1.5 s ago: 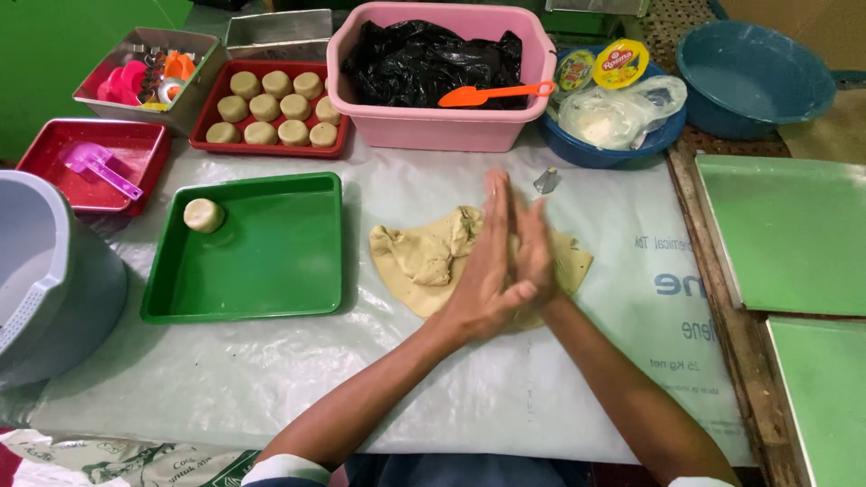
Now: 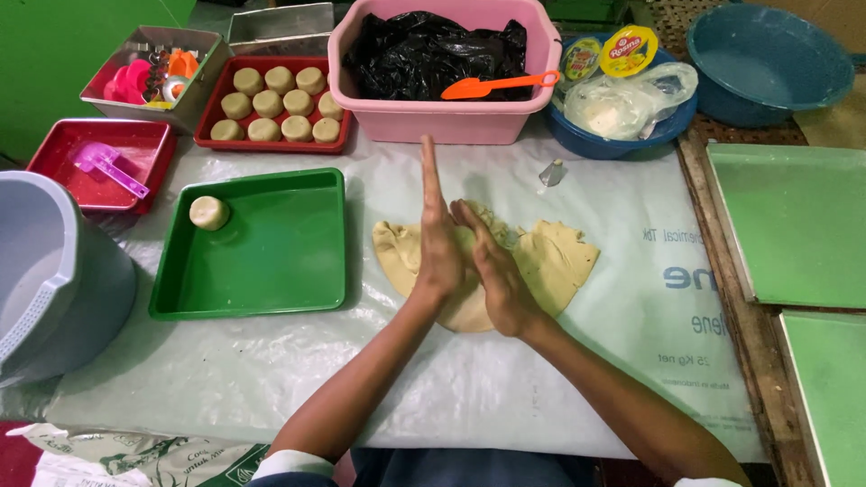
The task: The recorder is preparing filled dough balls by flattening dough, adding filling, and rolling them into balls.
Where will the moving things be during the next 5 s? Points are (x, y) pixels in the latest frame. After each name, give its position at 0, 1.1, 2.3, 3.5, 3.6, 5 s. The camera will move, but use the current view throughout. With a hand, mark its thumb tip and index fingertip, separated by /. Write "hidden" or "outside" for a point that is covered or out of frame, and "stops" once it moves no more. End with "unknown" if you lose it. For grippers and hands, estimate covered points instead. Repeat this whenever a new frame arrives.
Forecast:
smooth round dough ball: hidden hidden (502, 242) (527, 247) (524, 244) (479, 202)
left hand: (431, 194)/(425, 138) (437, 188)/(429, 135) (529, 243)/(473, 161) (530, 254)/(507, 167) (511, 245)/(500, 149) (488, 201)/(450, 169)
right hand: (479, 241)/(461, 203) (477, 246)/(460, 198) (564, 194)/(512, 140) (547, 211)/(531, 153) (516, 235)/(507, 188) (469, 229)/(480, 180)

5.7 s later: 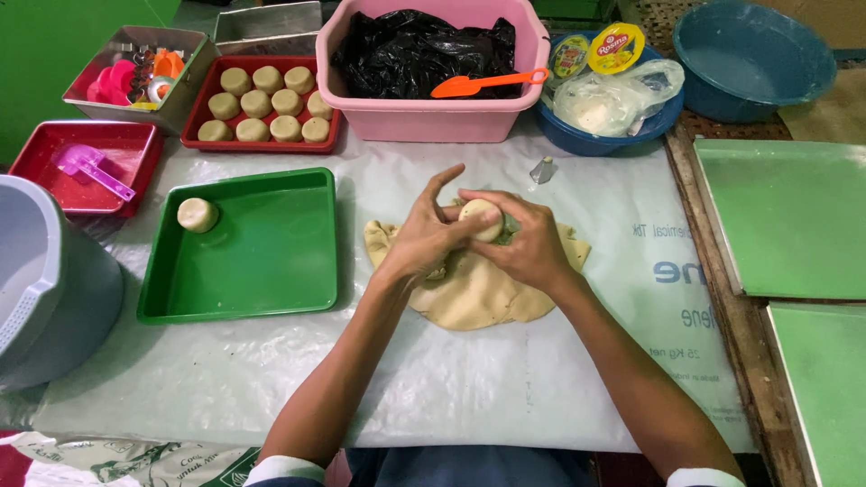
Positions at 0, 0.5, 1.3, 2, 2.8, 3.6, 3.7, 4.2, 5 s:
left hand: (488, 219)/(457, 171) (503, 242)/(470, 170) (501, 249)/(475, 175) (489, 223)/(462, 173) (489, 219)/(461, 176) (494, 223)/(457, 180) (497, 225)/(460, 177) (493, 232)/(462, 173) (484, 223)/(457, 177)
right hand: (454, 238)/(460, 194) (462, 241)/(461, 206) (460, 254)/(462, 213) (465, 241)/(467, 196) (459, 252)/(450, 206) (454, 244)/(463, 216) (456, 250)/(463, 218) (462, 260)/(459, 207) (462, 254)/(470, 206)

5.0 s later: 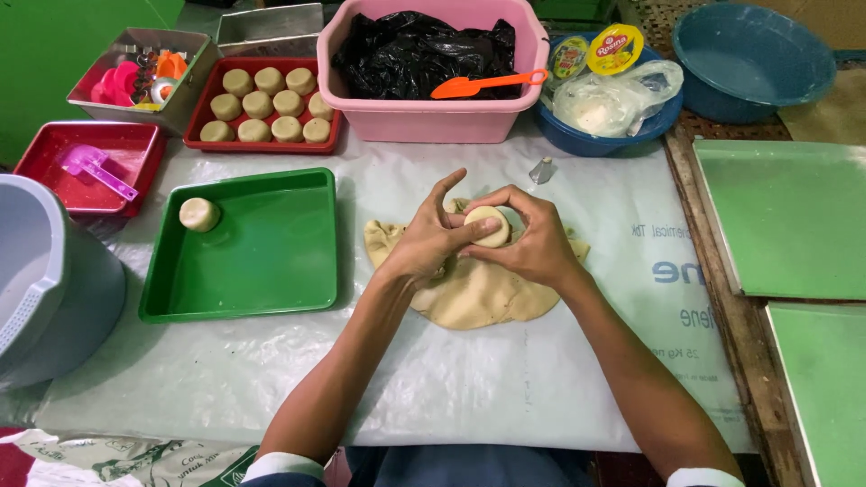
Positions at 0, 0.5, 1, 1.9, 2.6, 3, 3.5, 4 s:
smooth round dough ball: (487, 226) (477, 227) (497, 204) (378, 82) (204, 106) stops
left hand: (486, 223)/(459, 177) (480, 212)/(453, 176) (535, 219)/(493, 157) (623, 296)/(625, 291) (573, 276)/(575, 260) (510, 255)/(528, 210) (483, 258)/(495, 223) (479, 256)/(489, 222)
right hand: (464, 254)/(472, 206) (459, 260)/(457, 204) (507, 231)/(489, 186) (400, 123)/(390, 85) (398, 103)/(399, 78) (519, 176)/(515, 160) (483, 189)/(483, 180) (482, 192)/(483, 185)

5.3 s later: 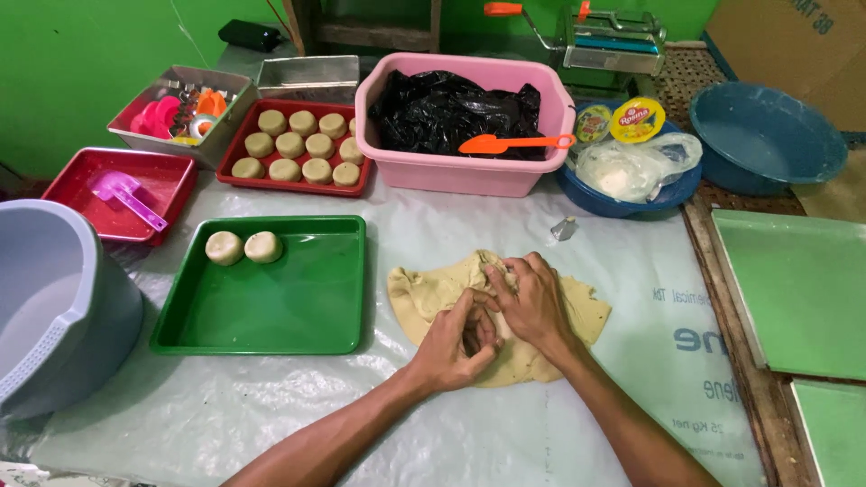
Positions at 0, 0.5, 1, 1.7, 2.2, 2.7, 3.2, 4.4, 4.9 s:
small lump of dough: hidden hidden hidden hidden hidden (490, 258) (477, 269) (432, 269) (418, 269)
left hand: (495, 345)/(496, 311) (495, 345)/(495, 308) (497, 346)/(499, 316) (498, 346)/(500, 321) (503, 351)/(494, 342) (503, 352)/(499, 347) (507, 304)/(463, 245) (403, 247)/(440, 230) (442, 263)/(439, 237)
right hand: (486, 272)/(502, 268) (485, 271)/(504, 273) (489, 272)/(498, 260) (491, 271)/(496, 260) (466, 246)/(490, 272) (474, 250)/(495, 268) (485, 240)/(497, 268) (453, 261)/(445, 245) (471, 258)/(475, 264)

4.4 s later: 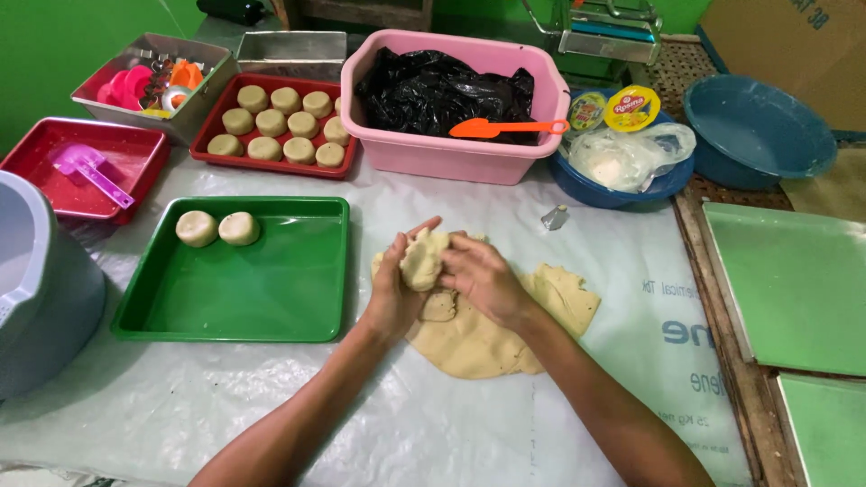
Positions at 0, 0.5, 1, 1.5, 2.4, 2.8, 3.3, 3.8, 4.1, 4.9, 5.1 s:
small lump of dough: (424, 258) (409, 258) (419, 276) (429, 277) (418, 270) (419, 266) (429, 282) (428, 273) (427, 269) (478, 264) (479, 259)
left hand: (394, 234)/(433, 218) (434, 252)/(432, 225) (427, 265)/(440, 255) (456, 277)/(459, 264) (446, 266)/(444, 256) (437, 251)/(439, 249) (427, 239)/(455, 243) (447, 259)/(458, 233) (452, 257)/(449, 239) (488, 283)/(487, 211) (492, 279)/(498, 217)
right hand: (446, 251)/(438, 234) (465, 248)/(469, 254) (471, 251)/(474, 232) (458, 278)/(467, 251) (480, 275)/(464, 262) (477, 268)/(459, 254) (419, 271)/(429, 257) (472, 248)/(460, 210) (478, 239)/(462, 222) (473, 270)/(469, 248) (478, 254)/(471, 245)

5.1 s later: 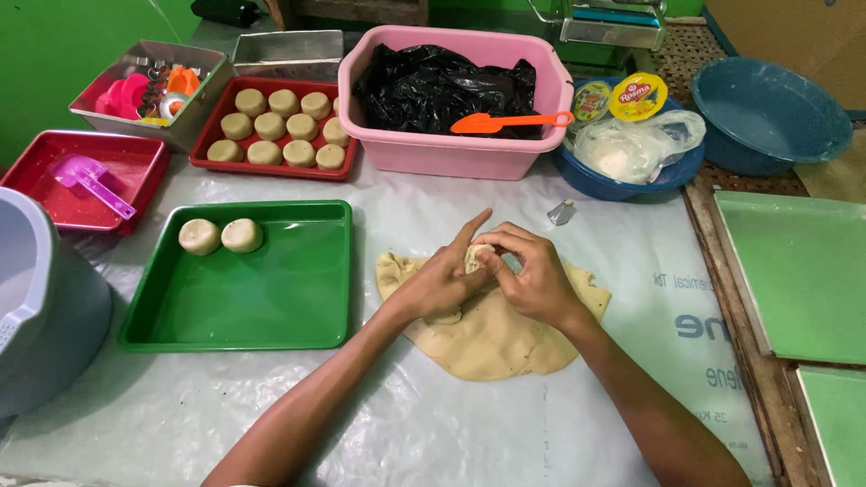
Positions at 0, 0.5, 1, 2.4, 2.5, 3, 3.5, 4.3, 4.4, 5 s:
small lump of dough: (478, 258) (444, 239) (439, 250) (453, 260) (453, 266) hidden hidden (447, 260) (453, 263) (448, 241)
left hand: (492, 278)/(496, 214) (472, 241)/(485, 228) (469, 223)/(481, 248) (454, 244)/(472, 197) (457, 248)/(482, 209) (413, 193)/(492, 199) (412, 195)/(473, 188) (455, 217)/(480, 201) (473, 234)/(489, 212) (480, 227)/(483, 203)
right hand: (477, 253)/(470, 244) (511, 236)/(500, 230) (477, 289)/(480, 274) (502, 246)/(500, 245) (495, 247)/(503, 225) (456, 243)/(459, 214) (507, 212)/(504, 268) (447, 278)/(439, 234) (448, 280)/(455, 198) (483, 262)/(479, 179)

